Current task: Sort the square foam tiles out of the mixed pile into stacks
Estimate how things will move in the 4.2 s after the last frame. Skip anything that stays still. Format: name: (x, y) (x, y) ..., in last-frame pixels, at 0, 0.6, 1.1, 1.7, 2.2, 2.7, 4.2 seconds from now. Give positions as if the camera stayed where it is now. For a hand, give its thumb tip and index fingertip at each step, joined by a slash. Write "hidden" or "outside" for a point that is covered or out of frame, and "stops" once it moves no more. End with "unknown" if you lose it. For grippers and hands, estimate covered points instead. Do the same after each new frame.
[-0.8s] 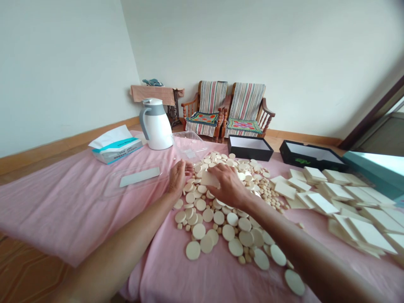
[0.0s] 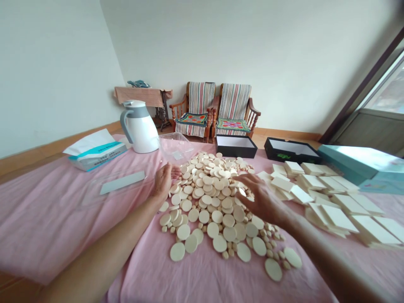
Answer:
cream square foam tile: hidden (206, 195) (206, 195) (203, 195) (202, 192) (266, 174) (276, 179)
right hand: (240, 193)/(234, 179) (205, 188)/(203, 169) (219, 182)/(211, 181) (193, 199)/(205, 193) (198, 194)/(205, 188) (267, 167)/(269, 169) (264, 189)/(257, 182)

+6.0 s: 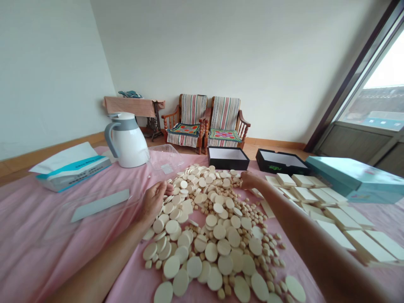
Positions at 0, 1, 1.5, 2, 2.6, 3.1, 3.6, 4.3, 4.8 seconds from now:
cream square foam tile: hidden (187, 207) (215, 194) hidden hidden hidden hidden hidden hidden
cream square foam tile: hidden hidden hidden hidden hidden hidden hidden (204, 193) (274, 185)

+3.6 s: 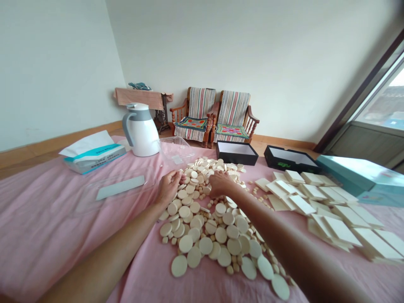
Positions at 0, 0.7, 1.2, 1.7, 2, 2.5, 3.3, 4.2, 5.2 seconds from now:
cream square foam tile: hidden (214, 182) (282, 180) (285, 186) stops
pile of cream discs and wooden beads: (216, 216) (216, 216) (216, 216) (217, 213) (217, 209) (217, 208) (217, 209) (214, 203) (219, 203)
left hand: (183, 170)/(185, 176) (185, 171)/(185, 176) (184, 171)/(185, 177) (185, 172)/(185, 177) (185, 172)/(185, 177) (184, 172)/(185, 177) (184, 172)/(185, 177) (180, 174)/(181, 179) (199, 178)/(201, 177)
right hand: (210, 199)/(210, 186) (220, 189)/(213, 182) (276, 181)/(279, 172) (241, 270)/(226, 220) (218, 242)/(208, 207) (244, 221)/(235, 196) (236, 253)/(231, 216) (162, 273)/(164, 251) (224, 191)/(221, 190)

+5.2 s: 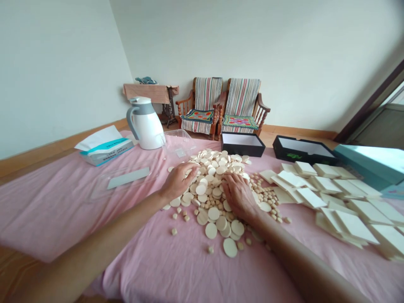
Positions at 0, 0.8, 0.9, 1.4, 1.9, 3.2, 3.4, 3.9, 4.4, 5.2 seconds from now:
cream square foam tile: hidden hidden hidden hidden (205, 167) (245, 151) (230, 149) (269, 161) (268, 174) hidden
left hand: (198, 169)/(201, 168) (207, 185)/(213, 183) (207, 171)/(211, 170) (214, 166)/(213, 171) (205, 164)/(207, 166) (243, 151)/(239, 150) (233, 146)/(227, 145) (209, 160)/(209, 160) (193, 161)/(194, 162) (181, 169)/(186, 168)
right hand: (225, 182)/(222, 181) (223, 183)/(222, 184) (223, 183)/(222, 185) (226, 181)/(224, 174) (223, 182)/(223, 173) (226, 181)/(225, 174) (245, 167)/(245, 161) (278, 157)/(270, 157) (272, 158)/(268, 159) (223, 166)/(218, 166)

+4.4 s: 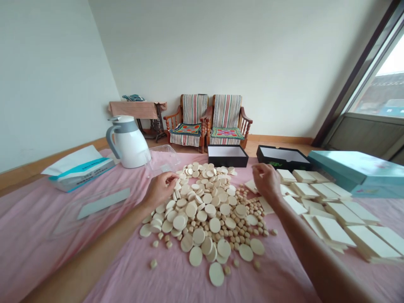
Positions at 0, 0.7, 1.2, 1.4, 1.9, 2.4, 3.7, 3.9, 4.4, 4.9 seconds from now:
cream square foam tile: hidden hidden hidden (206, 176) (202, 177) (219, 171) (273, 179) hidden hidden hidden
cream square foam tile: hidden hidden hidden hidden hidden hidden hidden hidden (212, 176) (232, 171)
left hand: (177, 179)/(180, 179) (165, 189)/(170, 188) (164, 189)/(169, 188) (164, 189)/(170, 188) (165, 190)/(170, 189) stops
right hand: (255, 170)/(251, 171) (210, 181)/(206, 181) (211, 180)/(210, 179) (205, 182)/(208, 176) (205, 182)/(204, 174) (224, 173)/(221, 174) (274, 177)/(270, 177) (239, 177)/(234, 178) (219, 178)/(213, 179) (239, 168)/(236, 169)

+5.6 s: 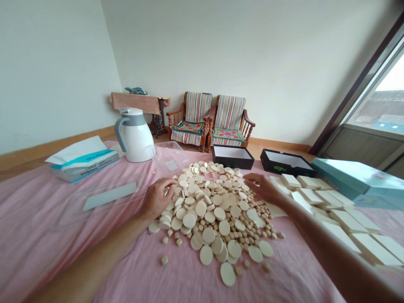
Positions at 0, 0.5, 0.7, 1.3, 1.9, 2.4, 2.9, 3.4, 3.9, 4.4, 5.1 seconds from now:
cream square foam tile: hidden hidden hidden (194, 182) (201, 183) (288, 187) hidden hidden hidden hidden hidden
left hand: (174, 186)/(178, 184) (179, 188)/(181, 183) (181, 189)/(182, 185) (180, 189)/(182, 186) (181, 190)/(183, 187) (175, 187)/(177, 189) (189, 192)/(196, 188) (176, 178)/(181, 177) (180, 187)/(187, 186) (189, 184)/(186, 186) (191, 175)/(190, 171)
right hand: (247, 181)/(243, 180) (212, 190)/(214, 183) (212, 193)/(208, 186) (202, 187)/(200, 191) (205, 179)/(206, 178) (292, 182)/(294, 183) (265, 194)/(263, 189) (265, 196)/(263, 192) (257, 201)/(252, 199) (256, 202)/(251, 199) (256, 202)/(251, 203)

